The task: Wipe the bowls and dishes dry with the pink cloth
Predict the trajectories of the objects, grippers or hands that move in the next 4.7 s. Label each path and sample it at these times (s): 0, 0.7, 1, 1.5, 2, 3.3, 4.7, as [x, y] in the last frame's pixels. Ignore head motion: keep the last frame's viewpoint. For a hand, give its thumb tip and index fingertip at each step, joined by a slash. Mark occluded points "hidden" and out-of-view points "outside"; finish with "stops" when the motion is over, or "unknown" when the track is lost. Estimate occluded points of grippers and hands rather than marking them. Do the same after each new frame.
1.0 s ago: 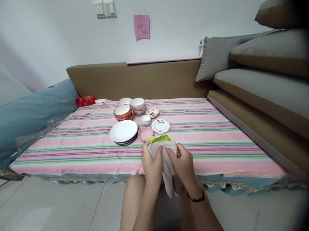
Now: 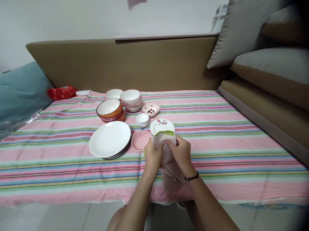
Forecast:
green and white leaf-shaped dish: [165, 135] [160, 131] [164, 124] [153, 135] [155, 135] [145, 134] [138, 143]
pink cloth: [169, 165] [168, 160] [170, 154] [165, 156] [168, 155] [154, 148] [152, 152]
left hand: [162, 143]/[160, 137] [163, 141]/[157, 135] [155, 132]/[161, 140] [145, 130]/[156, 126] [148, 133]/[153, 123] [139, 133]/[146, 128] [131, 136]/[140, 129]
right hand: [167, 139]/[173, 146] [164, 141]/[168, 144] [169, 136]/[171, 141] [160, 141]/[163, 146] [164, 142]/[166, 135] [144, 168]/[144, 145] [142, 170]/[144, 157]

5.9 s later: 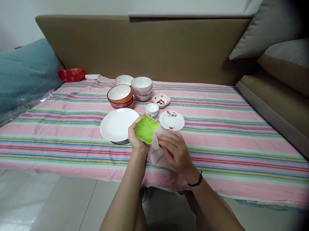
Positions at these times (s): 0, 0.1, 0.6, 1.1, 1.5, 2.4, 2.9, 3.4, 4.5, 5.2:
green and white leaf-shaped dish: [146, 130] [148, 129] [157, 129] [161, 125] [152, 123] [159, 122] [155, 124] [153, 122] [145, 127] [145, 127]
pink cloth: [159, 149] [159, 147] [163, 150] [165, 148] [165, 147] [162, 147] [163, 143] [165, 140] [161, 146] [158, 143]
left hand: [136, 122]/[145, 115] [138, 122]/[146, 115] [150, 122]/[156, 116] [165, 130]/[160, 113] [149, 121]/[149, 113] [155, 120]/[159, 119] [153, 122]/[159, 122] [151, 123]/[153, 116] [137, 122]/[141, 113] [140, 124]/[144, 115]
right hand: [164, 147]/[155, 143] [160, 148]/[152, 143] [157, 145]/[157, 141] [165, 144]/[160, 135] [171, 145]/[167, 132] [152, 152]/[155, 131] [149, 158]/[152, 129] [158, 149]/[153, 134] [154, 146]/[154, 143] [153, 149]/[152, 144]

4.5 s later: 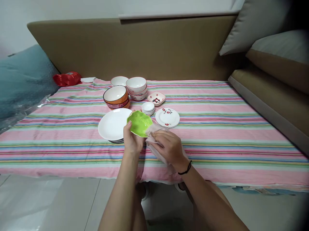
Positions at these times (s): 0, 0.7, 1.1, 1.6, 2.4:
green and white leaf-shaped dish: [140, 124] [140, 125] [143, 122] [146, 124] [154, 131]
pink cloth: [156, 141] [153, 139] [155, 136] [158, 143] [165, 148]
left hand: [132, 120]/[136, 112] [134, 122]/[138, 114] [141, 125]/[143, 117] [153, 129]/[150, 115] [152, 129]/[154, 118]
right hand: [150, 142]/[150, 139] [149, 144]/[148, 140] [138, 156]/[138, 133] [150, 140]/[144, 127] [164, 127]/[165, 134]

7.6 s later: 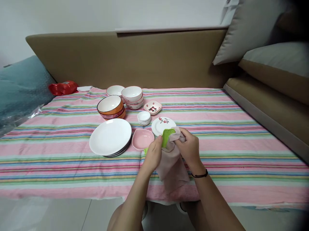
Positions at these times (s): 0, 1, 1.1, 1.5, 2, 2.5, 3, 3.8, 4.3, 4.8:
green and white leaf-shaped dish: [168, 137] [173, 130] [173, 131] stops
pink cloth: [171, 164] [174, 159] [174, 159] [175, 158] [175, 156] [175, 158] stops
left hand: [162, 136]/[167, 144] [169, 135]/[173, 136] [169, 135]/[172, 140] [167, 135]/[165, 145] [167, 135]/[166, 145] [166, 135]/[165, 146] [167, 136]/[170, 143] [166, 136]/[170, 142] [167, 137]/[171, 139] [166, 136]/[167, 147]
right hand: [175, 136]/[173, 133] [180, 132]/[186, 140] [180, 133]/[185, 140] [179, 133]/[187, 141] [183, 132]/[189, 141] [176, 134]/[180, 137] [177, 132]/[178, 135] [177, 132]/[179, 138] [175, 134]/[176, 134] [179, 131]/[181, 138]

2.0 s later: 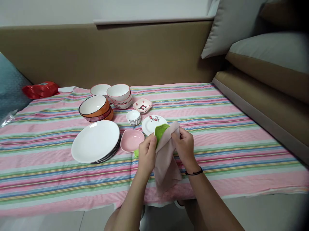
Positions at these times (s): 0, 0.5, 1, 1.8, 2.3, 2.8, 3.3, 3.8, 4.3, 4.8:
green and white leaf-shaped dish: [161, 132] [160, 132] [160, 132] [160, 132] [160, 133] [160, 133] [150, 129] [162, 128] [152, 125] [160, 135]
left hand: [155, 135]/[155, 147] [154, 136]/[154, 148] [155, 137]/[159, 144] [153, 137]/[159, 142] [155, 139]/[160, 139] [154, 137]/[156, 149] [142, 131]/[149, 131] [154, 135]/[161, 130] [146, 129]/[150, 122] [154, 136]/[159, 138]
right hand: [172, 131]/[179, 140] [166, 133]/[169, 136] [166, 131]/[168, 135] [166, 131]/[169, 137] [164, 134]/[166, 134] [168, 130]/[171, 137] [160, 138]/[160, 136] [172, 132]/[175, 140] [158, 138]/[161, 126] [168, 133]/[167, 129]

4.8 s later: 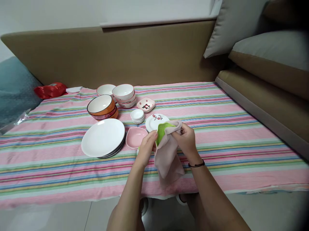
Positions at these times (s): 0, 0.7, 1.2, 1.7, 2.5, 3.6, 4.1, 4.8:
green and white leaf-shaped dish: [163, 132] [155, 149] [157, 151] [156, 136] [152, 136] [155, 146] [152, 137] [152, 135]
pink cloth: [168, 154] [171, 154] [174, 159] [169, 155] [168, 156] [166, 155] [169, 157] [168, 158]
left hand: [158, 132]/[162, 135] [156, 134]/[162, 138] [156, 133]/[164, 138] [154, 131]/[155, 137] [146, 130]/[149, 135] [157, 135]/[156, 137] [142, 127]/[148, 129] [142, 128]/[148, 132]
right hand: [171, 130]/[170, 126] [171, 130]/[166, 132] [168, 137]/[164, 128] [171, 132]/[166, 130] [166, 130]/[172, 126] [157, 137]/[157, 126] [161, 135]/[163, 132] [162, 132]/[164, 130]

